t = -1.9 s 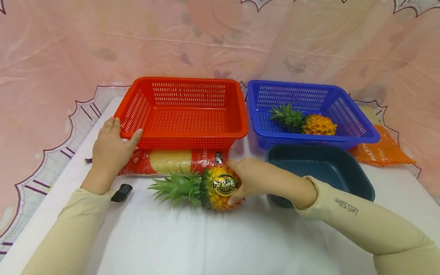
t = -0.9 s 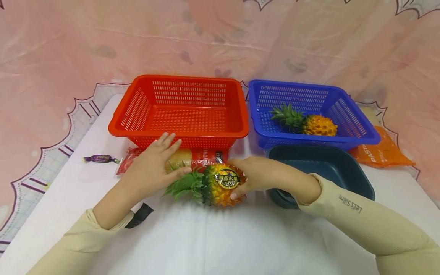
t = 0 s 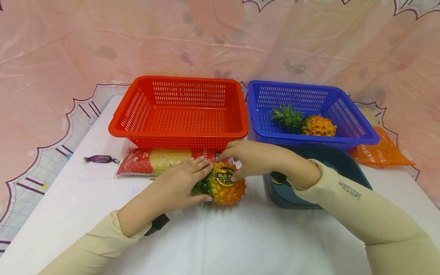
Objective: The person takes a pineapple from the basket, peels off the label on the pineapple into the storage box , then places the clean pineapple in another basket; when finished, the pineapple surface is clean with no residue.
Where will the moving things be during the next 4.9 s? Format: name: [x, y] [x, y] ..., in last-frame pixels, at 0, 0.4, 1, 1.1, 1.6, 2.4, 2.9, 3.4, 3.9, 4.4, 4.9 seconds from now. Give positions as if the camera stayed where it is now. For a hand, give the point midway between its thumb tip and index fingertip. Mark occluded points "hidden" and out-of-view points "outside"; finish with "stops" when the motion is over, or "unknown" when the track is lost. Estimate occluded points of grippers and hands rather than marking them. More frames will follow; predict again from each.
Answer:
round black and gold label: [225, 176] [226, 176] [230, 177] [233, 180] [249, 173] [291, 176] [299, 179] stops
right hand: [220, 172] [217, 176] [222, 174] [224, 173] [245, 166] [285, 169] [294, 173] [294, 175] [291, 170] [284, 169] [278, 168]

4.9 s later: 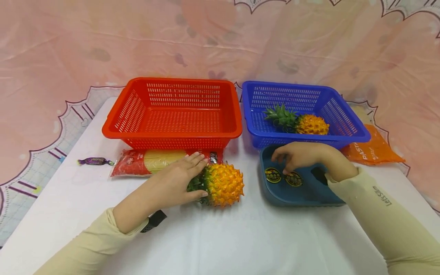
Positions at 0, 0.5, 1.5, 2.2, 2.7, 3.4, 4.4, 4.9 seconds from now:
large pineapple with green crown: [213, 186] [213, 186] [213, 186] [210, 188] [208, 189] [206, 190] [208, 192] [217, 173]
left hand: [203, 178] [190, 169] [144, 139] [125, 130] [116, 124] stops
right hand: [272, 167] [264, 164] [223, 168] [207, 183] [207, 184] [209, 189] [210, 191] [219, 173]

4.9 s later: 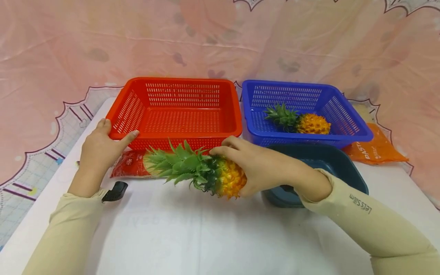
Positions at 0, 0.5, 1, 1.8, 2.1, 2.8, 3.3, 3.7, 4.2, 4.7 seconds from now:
large pineapple with green crown: [216, 174] [247, 120] [268, 97] [275, 107] [278, 110] [278, 115] stops
right hand: [219, 174] [250, 123] [270, 99] [274, 107] [276, 110] [271, 99] unknown

